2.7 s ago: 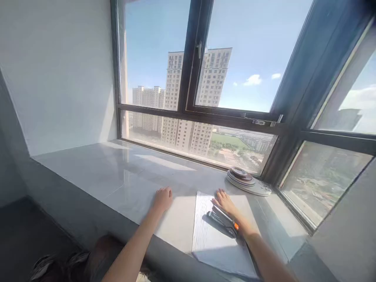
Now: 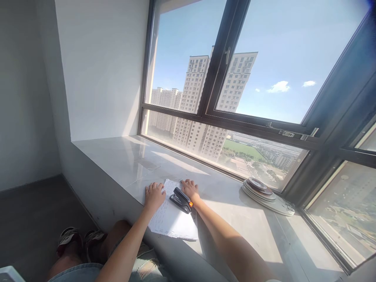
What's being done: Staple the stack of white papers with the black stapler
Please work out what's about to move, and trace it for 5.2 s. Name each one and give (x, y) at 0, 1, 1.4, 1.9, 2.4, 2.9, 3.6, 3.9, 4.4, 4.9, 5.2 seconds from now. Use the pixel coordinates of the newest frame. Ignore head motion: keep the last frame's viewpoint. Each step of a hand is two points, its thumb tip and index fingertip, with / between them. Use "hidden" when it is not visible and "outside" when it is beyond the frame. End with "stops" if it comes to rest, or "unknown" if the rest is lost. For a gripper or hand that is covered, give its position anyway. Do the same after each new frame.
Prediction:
stack of white papers: (173, 213) (178, 217) (187, 215) (187, 214) (205, 216) (203, 216) (203, 216) (203, 216) (203, 215) (209, 217) (212, 218)
black stapler: (182, 201) (182, 201) (182, 201) (182, 201) (182, 201) (210, 204) (234, 198) (234, 199) (224, 202) (209, 211) (212, 211)
left hand: (163, 191)/(163, 188) (162, 191)/(162, 190) (161, 191)/(162, 190) (162, 191)/(162, 190) (162, 191)/(162, 190) (163, 191)/(163, 189) (190, 200)/(188, 193) (189, 200)/(188, 194) (188, 198)/(188, 195) (189, 204)/(193, 200) (190, 207)/(193, 202)
right hand: (183, 186)/(181, 183) (190, 190)/(190, 189) (207, 194)/(206, 194) (210, 196)/(208, 194) (208, 191)/(204, 193) (206, 208)/(206, 198) (227, 203)/(227, 195) (230, 204)/(228, 197) (222, 206)/(217, 198) (207, 213)/(200, 203) (224, 202)/(216, 200)

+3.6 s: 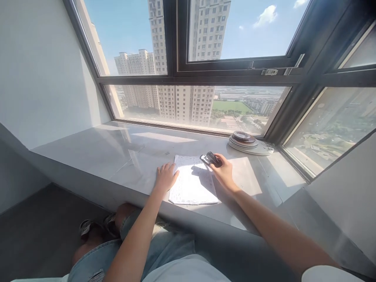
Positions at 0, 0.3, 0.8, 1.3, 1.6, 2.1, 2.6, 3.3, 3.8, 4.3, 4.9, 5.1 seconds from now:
black stapler: (211, 161) (214, 161) (206, 165) (194, 177) (199, 175) stops
left hand: (178, 171)/(176, 165) (177, 172)/(176, 166) (176, 170)/(176, 167) (178, 175)/(181, 170) (179, 177)/(182, 172) (183, 181)/(184, 176) stops
right hand: (211, 164)/(211, 156) (215, 163)/(213, 158) (207, 168)/(202, 162) (193, 178)/(186, 172) (208, 164)/(201, 164) (211, 171)/(204, 168) (209, 174)/(199, 171) (208, 175)/(198, 172) (207, 174)/(198, 172) (208, 174)/(198, 172) (209, 172)/(200, 169) (207, 171)/(200, 169)

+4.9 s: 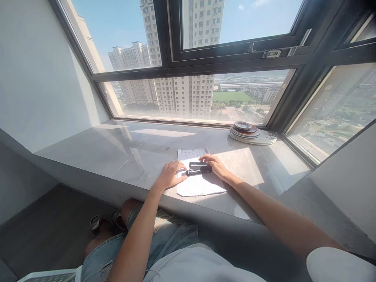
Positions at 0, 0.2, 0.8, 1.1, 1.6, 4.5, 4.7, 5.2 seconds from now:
black stapler: (199, 168) (198, 169) (198, 168) (198, 169) (197, 169) (190, 169) (190, 167) (195, 163)
left hand: (186, 176)/(187, 171) (186, 176)/(187, 171) (186, 176)/(187, 170) (186, 176)/(187, 170) (184, 174)/(187, 171) (178, 164)/(185, 165) stops
right hand: (209, 164)/(200, 162) (208, 164)/(200, 162) (207, 162)/(200, 161) (205, 159)/(201, 159) (198, 171)/(198, 167) (203, 170)/(192, 172) (203, 168)/(193, 169) (201, 163)/(200, 160)

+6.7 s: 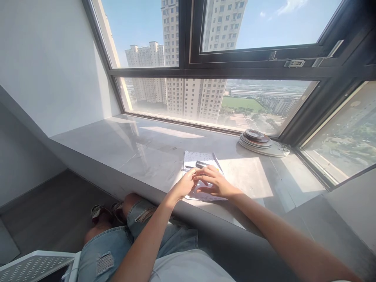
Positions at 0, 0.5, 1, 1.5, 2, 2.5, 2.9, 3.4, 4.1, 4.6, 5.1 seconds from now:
left hand: (202, 179)/(204, 177) (203, 180)/(203, 178) (203, 178)/(202, 176) (204, 178)/(204, 175) (203, 175)/(204, 176) (200, 173)/(202, 174) (167, 150)/(169, 152) (173, 156)/(175, 150) (175, 151)/(177, 151) (176, 153)/(179, 152) (176, 156)/(179, 155)
right hand: (198, 190)/(193, 180) (198, 184)/(194, 179) (199, 185)/(193, 179) (201, 181)/(196, 177) (226, 156)/(227, 154) (231, 157)/(233, 158) (240, 157)/(232, 159) (236, 157)/(229, 160) (233, 158)/(227, 162) stops

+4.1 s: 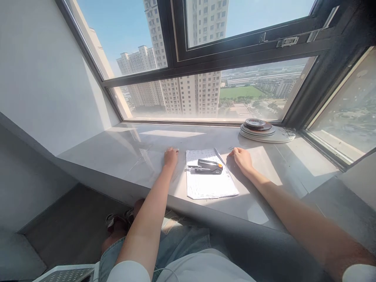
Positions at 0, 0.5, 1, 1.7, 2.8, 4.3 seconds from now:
left hand: (176, 152)/(178, 151) (177, 154)/(180, 153) (177, 157)/(180, 155) (175, 156)/(178, 156) (189, 162)/(188, 162) (192, 166)/(192, 165)

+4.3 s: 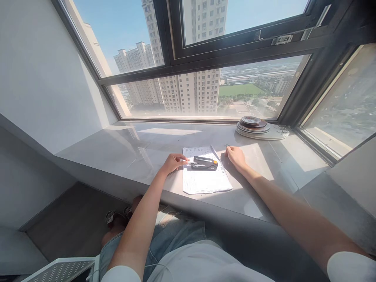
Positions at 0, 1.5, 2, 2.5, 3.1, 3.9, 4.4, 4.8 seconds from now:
black stapler: (204, 164) (202, 163) (202, 163) (201, 162) (203, 164) (221, 157) (216, 160) (217, 160)
left hand: (189, 162)/(188, 162) (187, 164)/(189, 163) (189, 163)/(188, 165) (192, 164)/(189, 165) (187, 160)/(184, 158) (193, 166)/(196, 160) (208, 176)/(213, 172) (208, 176)/(213, 171)
right hand: (229, 150)/(227, 156) (204, 161)/(205, 161) unknown

